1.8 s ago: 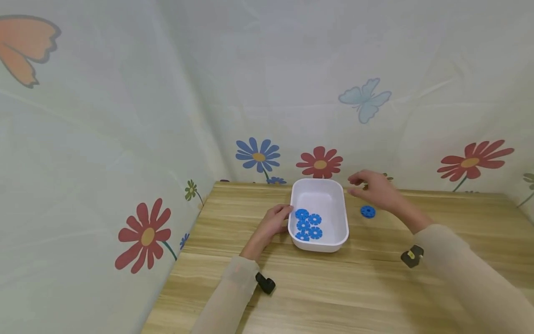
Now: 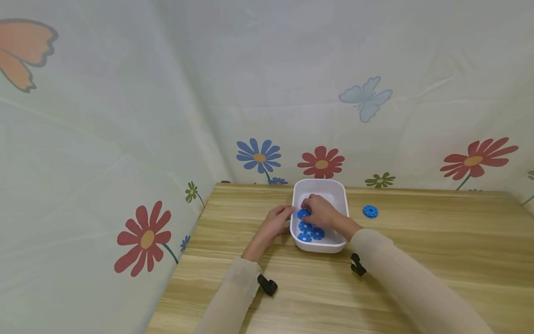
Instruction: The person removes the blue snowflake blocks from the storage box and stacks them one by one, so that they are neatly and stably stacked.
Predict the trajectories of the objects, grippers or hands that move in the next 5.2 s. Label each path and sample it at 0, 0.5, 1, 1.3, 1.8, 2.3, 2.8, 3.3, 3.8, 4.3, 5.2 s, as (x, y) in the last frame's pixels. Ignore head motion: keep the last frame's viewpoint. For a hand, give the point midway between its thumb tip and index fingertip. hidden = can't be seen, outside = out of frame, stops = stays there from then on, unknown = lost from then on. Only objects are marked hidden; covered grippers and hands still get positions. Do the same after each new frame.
blue snowflake block: (304, 213) (305, 213) (305, 212) (305, 212) (310, 207) (326, 198) (352, 197) (371, 206) stops
right hand: (295, 212) (296, 212) (296, 212) (295, 211) (301, 206) (318, 200) (344, 197) (360, 205) stops

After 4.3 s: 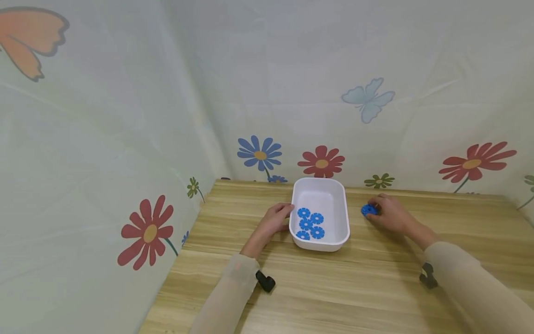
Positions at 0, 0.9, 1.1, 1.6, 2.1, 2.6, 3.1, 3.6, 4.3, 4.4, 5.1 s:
right hand: (359, 209) (357, 208) (357, 208) (357, 208) (357, 201) (329, 193) (298, 205) (296, 210) stops

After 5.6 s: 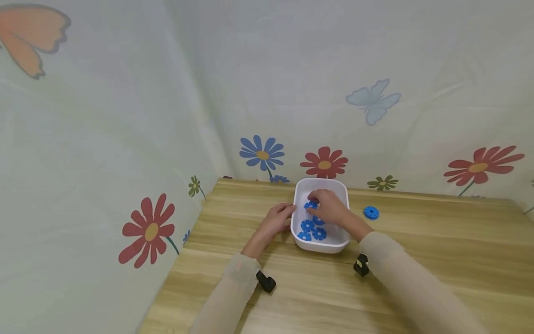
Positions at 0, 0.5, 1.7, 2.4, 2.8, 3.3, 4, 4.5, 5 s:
blue snowflake block: (311, 205) (344, 197) (371, 209) stops
right hand: (301, 204) (334, 196) (360, 207) (359, 208) (360, 207) (347, 194) (312, 212) (308, 213) (309, 215)

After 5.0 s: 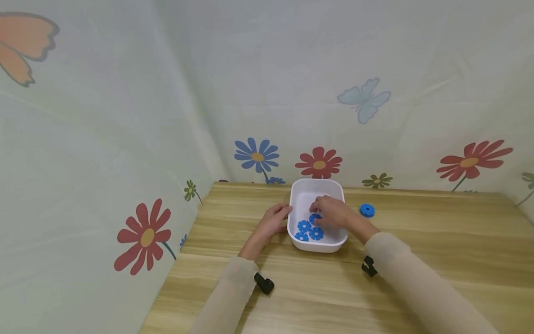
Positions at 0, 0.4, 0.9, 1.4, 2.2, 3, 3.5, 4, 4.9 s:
blue snowflake block: (315, 219) (315, 220) (315, 219) (317, 217) (317, 214) (318, 203) (346, 196) (364, 203) (367, 208)
right hand: (305, 216) (306, 218) (306, 218) (306, 217) (306, 214) (310, 204) (337, 196) (354, 201) (358, 206)

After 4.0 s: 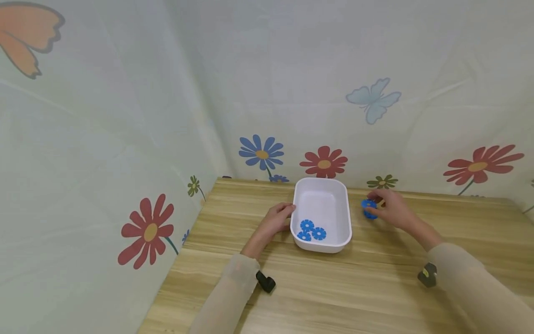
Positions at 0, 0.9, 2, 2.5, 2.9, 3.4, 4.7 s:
right hand: (358, 202) (362, 207) (351, 195) (311, 209) (300, 219) (299, 223) (302, 221)

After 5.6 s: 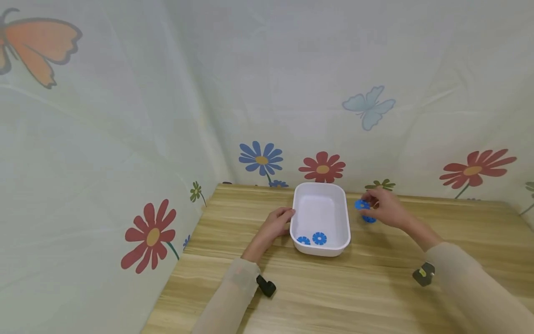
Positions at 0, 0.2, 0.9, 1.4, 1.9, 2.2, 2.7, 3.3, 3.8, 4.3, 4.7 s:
blue snowflake block: (362, 205) (368, 207) (369, 214) stops
right hand: (353, 206) (357, 207) (361, 212) (360, 212) (358, 207) (341, 204) (301, 228) (297, 237) stops

